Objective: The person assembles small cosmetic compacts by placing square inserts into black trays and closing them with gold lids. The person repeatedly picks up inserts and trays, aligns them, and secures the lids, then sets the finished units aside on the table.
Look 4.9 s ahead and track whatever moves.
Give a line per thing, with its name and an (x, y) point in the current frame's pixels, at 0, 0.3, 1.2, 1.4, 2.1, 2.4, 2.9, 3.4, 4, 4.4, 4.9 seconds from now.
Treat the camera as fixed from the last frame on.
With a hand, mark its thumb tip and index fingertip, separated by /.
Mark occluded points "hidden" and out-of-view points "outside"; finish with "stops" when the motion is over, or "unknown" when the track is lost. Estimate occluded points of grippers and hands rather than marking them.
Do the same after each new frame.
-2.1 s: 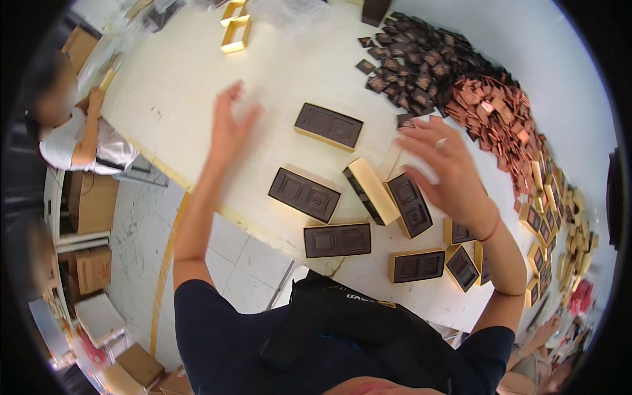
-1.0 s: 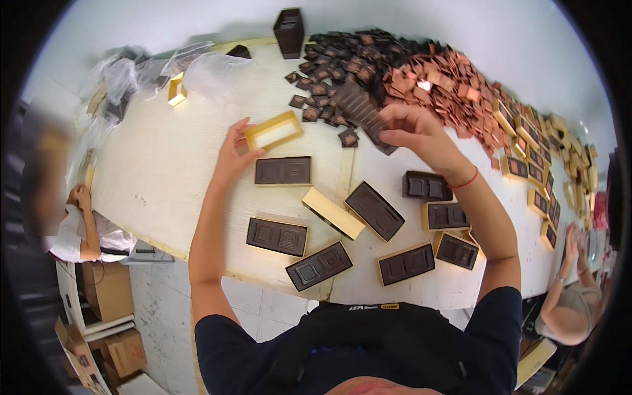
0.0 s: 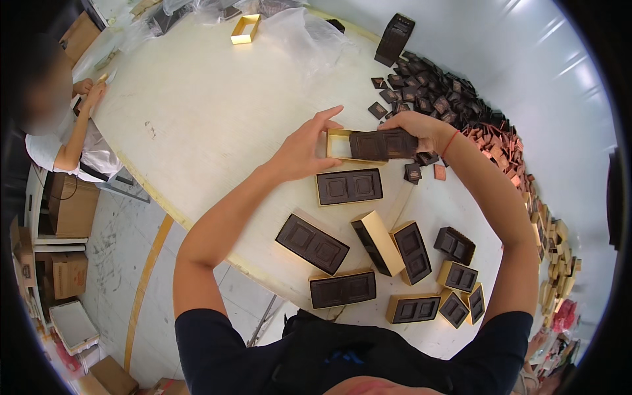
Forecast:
gold box base: (352, 146) (360, 147) (361, 155) stops
gold box base: (245, 29) (245, 29) (245, 29) (245, 29) (224, 30) (222, 44) (444, 200) (435, 220) (433, 229) (428, 227) (409, 216)
black plastic tray: (383, 144) (361, 142) (362, 153) stops
black plastic tray: (454, 244) (454, 244) (454, 244) (454, 244) (454, 243) (437, 253) (462, 255) (482, 253) (452, 239) (454, 244) (447, 240)
left hand: (337, 164)/(340, 108) (340, 164)/(348, 119) (339, 169)/(350, 139) (333, 160)/(342, 133) (232, 39)/(214, 46) (217, 56)/(211, 61) (431, 216)/(450, 170) (424, 235)/(452, 199) (426, 244)/(454, 210) (426, 244)/(454, 224) (422, 243)/(444, 227)
right hand: (379, 126)/(378, 135) (374, 114)/(375, 107) (378, 146)/(377, 139) (379, 146)/(381, 140) (446, 265)/(449, 254) (422, 268)/(428, 262) (453, 267)/(462, 268) (482, 240)/(481, 228) (462, 206)/(459, 204) (471, 204)/(458, 204) (439, 209)/(438, 205)

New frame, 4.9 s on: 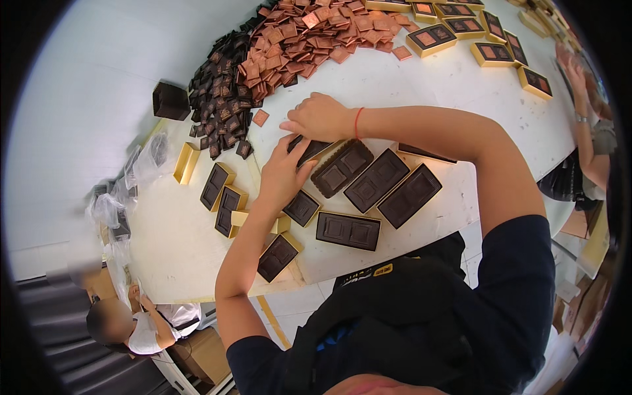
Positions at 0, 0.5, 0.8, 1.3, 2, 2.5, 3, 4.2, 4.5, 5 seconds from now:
gold box base: (311, 150) (366, 111) stops
gold box base: (186, 163) (186, 163) (186, 163) (188, 162) (203, 159) (202, 158) (205, 162) (374, 246) (366, 258) (373, 255)
black plastic tray: (310, 148) (366, 108) stops
black plastic tray: (342, 167) (341, 166) (301, 169) (249, 137) (196, 150) (192, 164) (195, 167) (373, 262) (367, 271) (375, 266)
left hand: (313, 166)/(310, 137) (325, 179)/(310, 170) (294, 173)/(296, 178) (192, 171)/(169, 167) (213, 168)/(182, 163) (210, 169)/(189, 159) (216, 165)/(194, 158) (381, 272)/(358, 249) (366, 284)/(353, 261) (373, 274)/(364, 255)
right hand: (293, 133)/(299, 126) (361, 115)/(348, 88) (329, 172)/(294, 150) (269, 126)/(255, 112) (196, 139)/(205, 136) (183, 142)/(198, 144) (186, 145)/(195, 153) (379, 271)/(377, 250) (376, 278)/(376, 260) (376, 276)/(377, 251)

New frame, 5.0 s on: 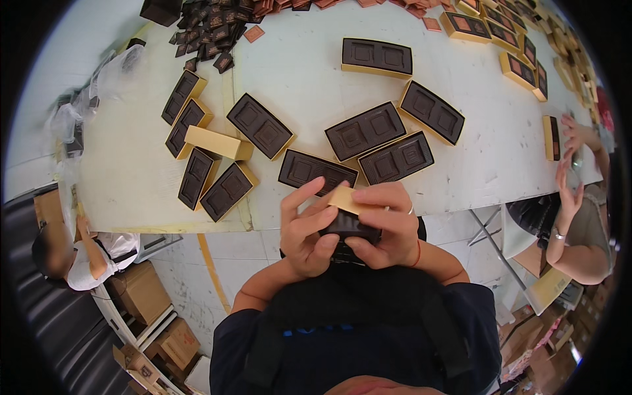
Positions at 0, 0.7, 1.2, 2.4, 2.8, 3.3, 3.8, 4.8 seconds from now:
gold box base: (349, 212) (499, 138) (408, 109) (215, 158) stops
black plastic tray: (350, 226) (505, 139) (415, 108) (212, 158) stops
gold box with black tray: (396, 159) (405, 161) (308, 144) (159, 111) stops
gold box with black tray: (365, 131) (371, 128) (274, 118) (141, 115) stops
gold box with black tray: (316, 172) (304, 173) (225, 160) (146, 157) stops
left hand: (340, 235)/(337, 210) (392, 199)/(400, 147) (305, 165)/(316, 125) (226, 31)/(210, 28) (218, 27)/(206, 27) outside (349, 124)/(346, 86) (311, 106)/(308, 83)
right hand: (342, 239)/(355, 209) (516, 142)/(521, 126) (422, 118)/(424, 93) (370, 25)/(377, 13) outside outside (394, 61)/(384, 21) (372, 69)/(370, 60)

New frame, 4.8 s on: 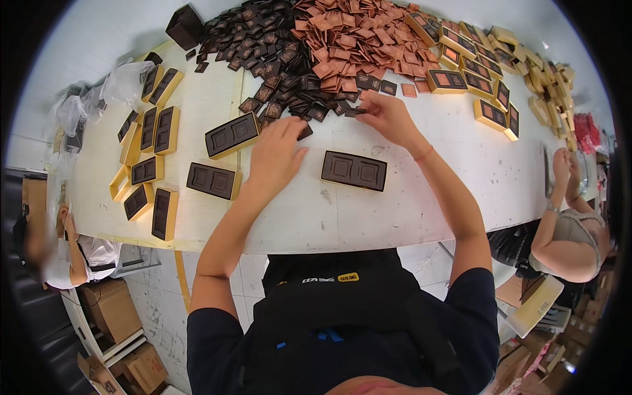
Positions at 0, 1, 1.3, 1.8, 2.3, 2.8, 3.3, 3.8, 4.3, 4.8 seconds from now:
gold box base: (354, 171) (354, 171) (354, 171) (349, 173) (355, 176) (438, 171) (469, 161) stops
black plastic tray: (354, 170) (354, 170) (354, 170) (349, 173) (355, 176) (442, 170) (473, 160) stops
gold box with black tray: (233, 135) (233, 135) (233, 135) (233, 135) (233, 135) (230, 133) (313, 181) (320, 187) (330, 182) (328, 184)
dark square insert: (353, 113) (339, 169) (339, 169) (339, 171) (343, 176) (437, 166) (471, 150) stops
copper square insert: hidden (370, 94) (382, 99) (370, 169) (367, 178) (426, 173) (475, 171) stops
dark square insert: hidden hidden hidden (364, 113) (364, 113) (364, 113) (367, 117) (313, 186) stops
copper square insert: (409, 90) (409, 90) (409, 90) (409, 90) (409, 90) (409, 90) (409, 90) (409, 90) (408, 90) (407, 111)
left hand: (305, 146)/(304, 126) (373, 104)/(362, 94) (376, 109)/(372, 88) (321, 194)/(338, 171) (325, 203)/(340, 177) (229, 156)/(212, 129) (299, 205)/(299, 168) (327, 209)/(304, 165) (318, 210)/(320, 192) (314, 213)/(316, 193)
right hand: (359, 117)/(358, 109) (375, 143)/(380, 142) (405, 116)/(414, 100) (374, 172)/(375, 161) (370, 208)/(366, 178) (439, 190)/(447, 172) (359, 120)/(366, 110) (317, 191)/(324, 179) (394, 99)/(398, 81) (411, 119)/(409, 106)

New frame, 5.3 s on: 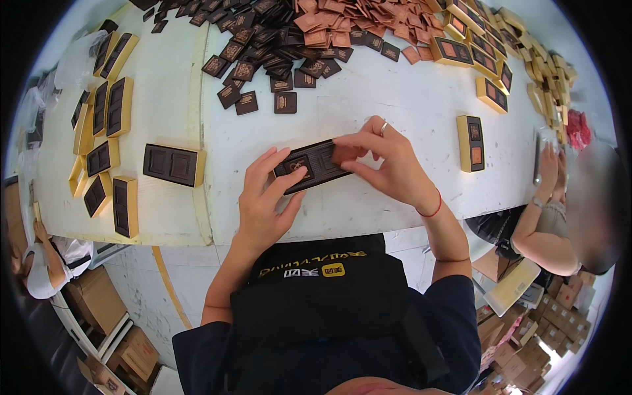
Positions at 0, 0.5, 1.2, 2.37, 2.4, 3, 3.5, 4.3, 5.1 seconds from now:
gold box base: (173, 165) (173, 165) (173, 165) (270, 175) (270, 174) (267, 172) (278, 169) (276, 165) (271, 168)
black plastic tray: (170, 165) (170, 165) (170, 165) (269, 175) (268, 174) (265, 172) (277, 169) (274, 166) (269, 168)
gold box with black tray: (312, 166) (320, 169) (333, 179) (456, 145) stops
dark square insert: (297, 169) (304, 172) (315, 181) (456, 133) stops
copper square insert: (345, 154) (338, 161) (345, 178) (462, 157) stops
dark square insert: (285, 103) (285, 103) (285, 103) (285, 97) (285, 95) (263, 178) (265, 177) (266, 171) (273, 169)
copper square insert: hidden hidden hidden hidden hidden hidden hidden (337, 105) (300, 156)
left hand: (298, 193)/(303, 171) (301, 193)/(309, 174) (307, 204)/(318, 184) (265, 200)/(250, 165) (265, 200)/(250, 165) (275, 196)/(248, 156) (266, 200)/(266, 174) (267, 196)/(267, 170) (269, 196)/(269, 167)
right hand: (352, 163)/(343, 143) (339, 154)/(348, 152) (337, 200)/(337, 166) (288, 111)/(292, 99) (288, 108)/(292, 99) (281, 171)/(268, 162) (383, 70)/(380, 55) (344, 98)/(334, 90) (316, 158)/(301, 137)

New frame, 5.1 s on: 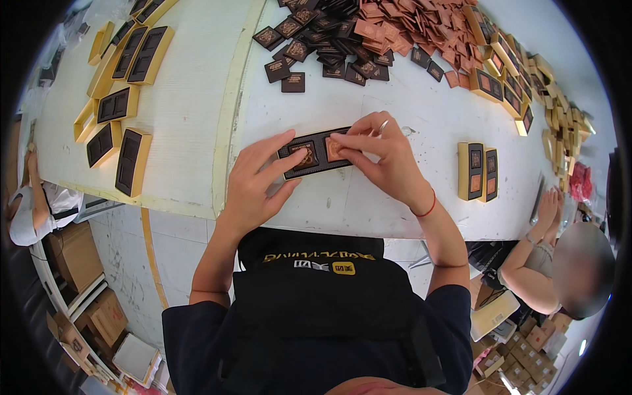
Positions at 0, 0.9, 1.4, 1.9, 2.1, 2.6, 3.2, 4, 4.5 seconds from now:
gold box base: (318, 152) (406, 163) (450, 136) stops
black plastic tray: (318, 152) (410, 162) (454, 137) stops
gold box with black tray: (132, 162) (132, 162) (248, 163) (328, 171) stops
dark square insert: (303, 155) (409, 131) (458, 124) stops
copper square insert: (336, 148) (415, 145) (448, 145) stops
dark square insert: hidden hidden (358, 65) (358, 126) (329, 157) (308, 174) (310, 172) stops
copper square insert: hidden hidden hidden hidden hidden hidden (402, 42) (344, 166) (343, 168)
left hand: (292, 181)/(303, 152) (200, 168)/(161, 144) (247, 184)/(223, 149) (316, 192)/(308, 140) (321, 195)/(308, 139) (305, 196)/(311, 184) (305, 194)/(311, 184) (308, 194)/(314, 182) (300, 197)/(293, 183)
right hand: (349, 153)/(341, 130) (405, 181)/(409, 153) (356, 75)/(359, 60) (368, 116)/(358, 113) (339, 155)/(332, 144) (340, 166)/(342, 157) (403, 49)/(404, 31) (346, 196)/(367, 169) (343, 195)/(341, 166)

